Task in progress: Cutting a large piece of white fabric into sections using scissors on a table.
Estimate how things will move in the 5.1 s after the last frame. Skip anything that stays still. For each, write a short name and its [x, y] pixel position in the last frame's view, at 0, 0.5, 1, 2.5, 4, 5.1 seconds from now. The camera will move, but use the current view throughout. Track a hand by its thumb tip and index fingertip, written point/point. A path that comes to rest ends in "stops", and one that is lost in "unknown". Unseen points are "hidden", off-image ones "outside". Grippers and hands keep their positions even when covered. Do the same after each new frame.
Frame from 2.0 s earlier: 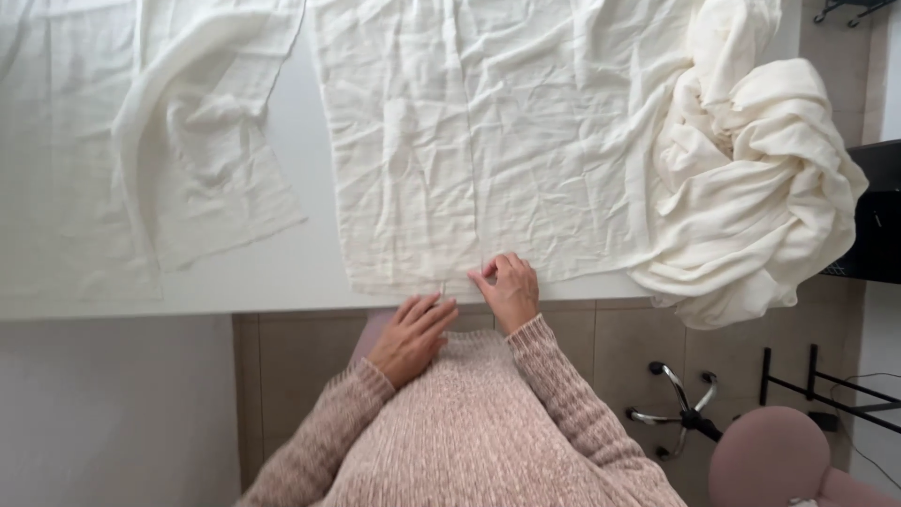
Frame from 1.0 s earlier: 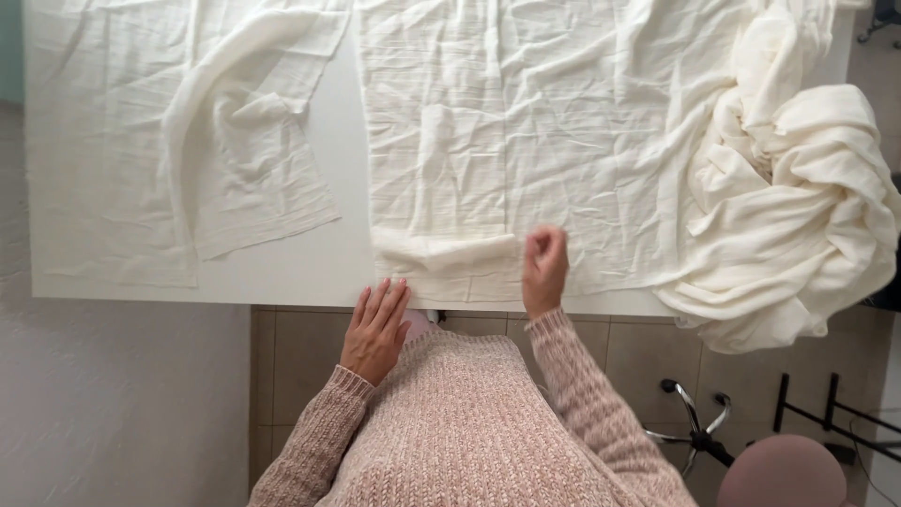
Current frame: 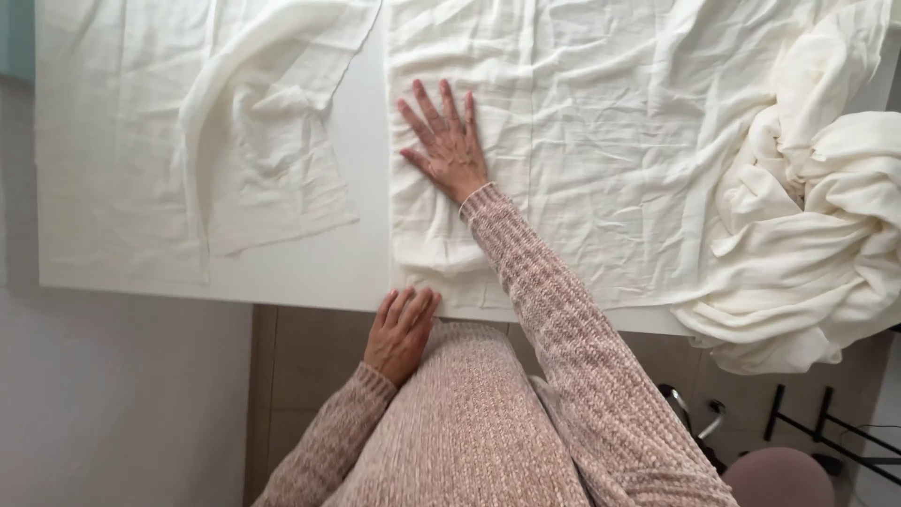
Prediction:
large white fabric: [518, 148] [528, 165] [527, 163] [516, 158] [522, 165] [507, 114]
left hand: [427, 319]/[437, 292] [393, 283]/[386, 276] [448, 318]/[458, 319] [404, 308]/[404, 309] [406, 320]/[391, 331] [489, 278]/[508, 239]
right hand: [399, 153]/[401, 99] [555, 204]/[560, 200] [517, 278]/[522, 274] [533, 305]/[532, 303] [524, 318]/[533, 320] outside

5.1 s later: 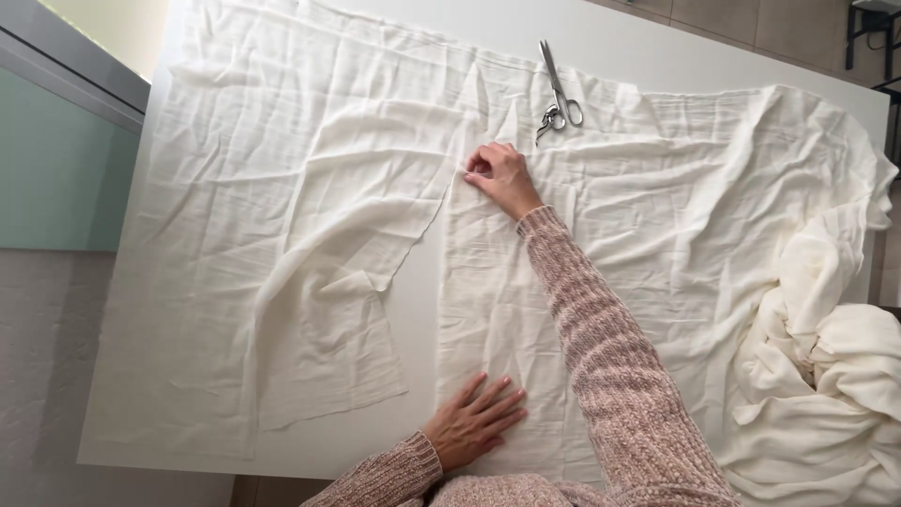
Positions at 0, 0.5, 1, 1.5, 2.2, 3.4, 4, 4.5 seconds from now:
large white fabric: [528, 289] [519, 285] [525, 281] [544, 288] [558, 271] [557, 299] [560, 309] [552, 316]
left hand: [507, 446]/[527, 407] [505, 443]/[526, 406] [490, 347]/[514, 322] [488, 219]/[489, 179] [490, 242]/[499, 203] [562, 277]/[574, 237] [546, 328]/[567, 291] [536, 297]/[556, 269]
right hand: [464, 176]/[471, 171] [474, 172]/[474, 152] [469, 189]/[473, 130] [561, 216]/[572, 185] [467, 237]/[486, 198] [569, 429]/[603, 404] [462, 441]/[476, 399] [521, 439]/[553, 407]

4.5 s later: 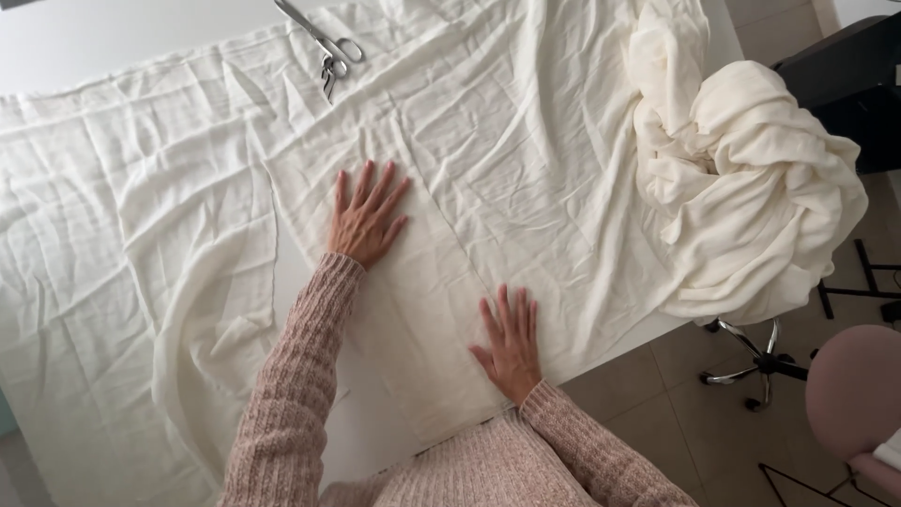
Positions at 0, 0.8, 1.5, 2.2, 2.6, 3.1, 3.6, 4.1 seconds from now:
large white fabric: [429, 223] [441, 224] [422, 218] [418, 199] [416, 192] [417, 188] [423, 195] [423, 193]
left hand: [407, 215]/[409, 178] [441, 245]/[445, 202] [400, 200]/[406, 165] [322, 94]/[327, 69] [358, 98]/[370, 92] [376, 126]/[386, 122] [401, 193]/[420, 152] [404, 173]/[410, 127]
right hand: [469, 342]/[479, 298] [416, 361]/[408, 317] [414, 357]/[406, 315] [413, 353]/[407, 309] [414, 348]/[407, 304] [413, 346]/[407, 302] [417, 346]/[411, 300] [421, 345]/[416, 301]

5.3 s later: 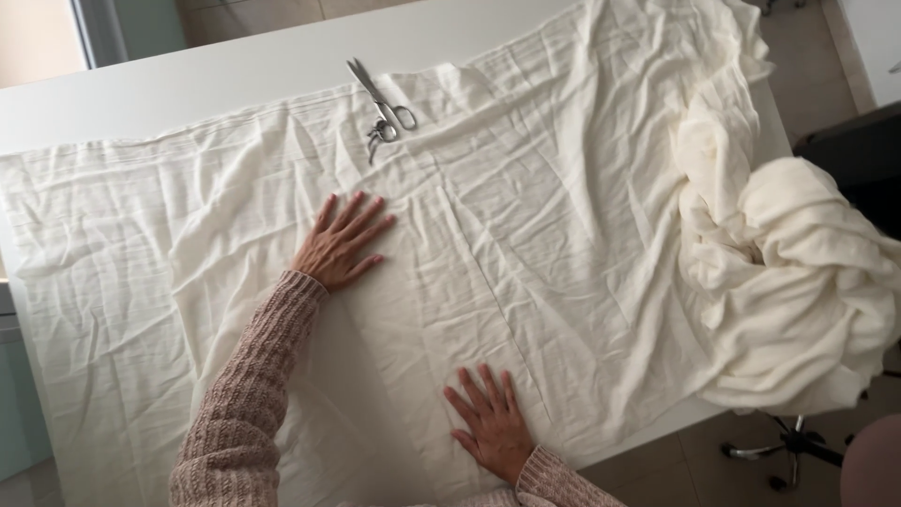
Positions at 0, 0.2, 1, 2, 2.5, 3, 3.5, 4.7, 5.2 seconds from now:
large white fabric: [465, 275] [463, 272] [467, 370] [485, 371] [486, 372] [473, 353] [459, 357] [466, 310] [441, 253]
left hand: [382, 259]/[392, 213] [399, 267]/[405, 220] outside/[439, 494] outside outside [479, 487]/[463, 454] [457, 488]/[441, 455] [373, 327]/[360, 293] [323, 152]/[305, 118]
right hand: [449, 431]/[447, 386] [464, 414]/[459, 381] [609, 432]/[626, 391] [559, 498]/[556, 493] [593, 461]/[581, 445] [647, 382]/[667, 349] [668, 399]/[689, 373] [820, 238]/[879, 185] [609, 40]/[625, 6]

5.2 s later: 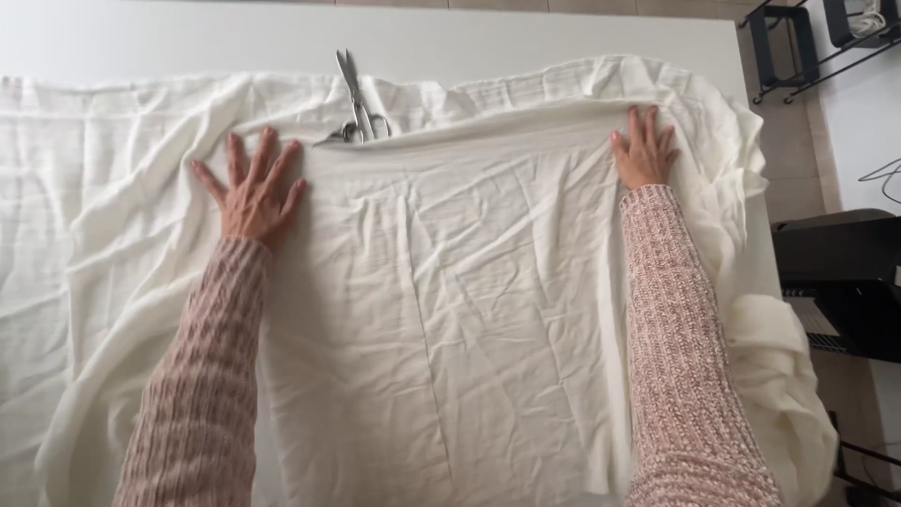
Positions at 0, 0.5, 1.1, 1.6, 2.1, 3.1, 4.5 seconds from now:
large white fabric: [408, 303] [425, 323] stops
metal scissors with ribbon: [358, 103] [358, 103] [374, 90] [389, 69] [473, 227] outside outside
left hand: [305, 180]/[296, 144] [283, 187]/[265, 142] [446, 455]/[444, 448] [442, 467]/[437, 465] outside outside outside
right hand: [610, 132]/[631, 105] [630, 138]/[652, 104] [371, 96]/[382, 96] [382, 76]/[383, 61] [472, 265]/[450, 245] outside outside

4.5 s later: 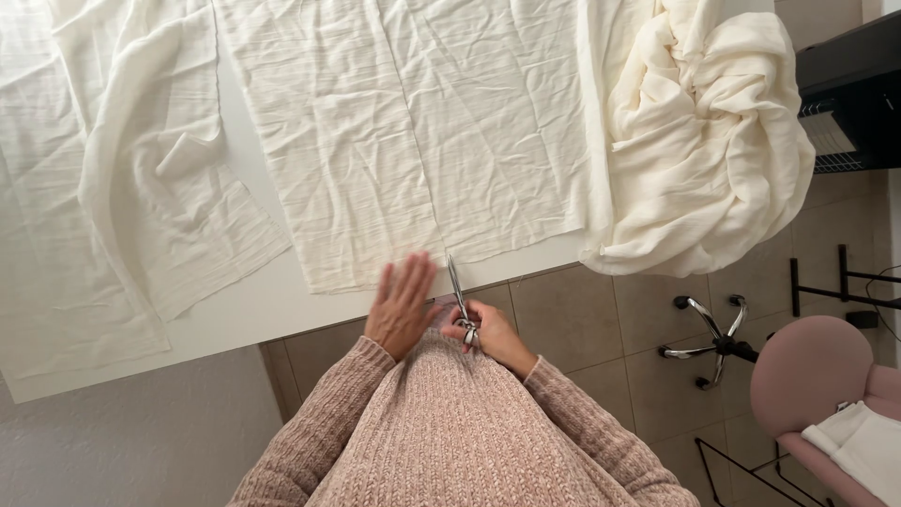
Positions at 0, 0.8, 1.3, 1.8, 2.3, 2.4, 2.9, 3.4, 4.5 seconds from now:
large white fabric: [394, 113] [400, 107] [396, 104] [392, 102] [396, 101] [393, 96] stops
metal scissors with ribbon: [460, 299] [458, 290] [456, 278] [454, 263] [452, 250] [452, 246] [448, 233] [446, 219] [438, 192]
right hand: [444, 333]/[453, 323] [441, 312]/[450, 320] [439, 305]/[452, 318] [447, 301]/[454, 311] [448, 286]/[453, 295] [447, 282]/[452, 292] [442, 271]/[447, 280] [441, 257]/[446, 266] [416, 214]/[429, 234]

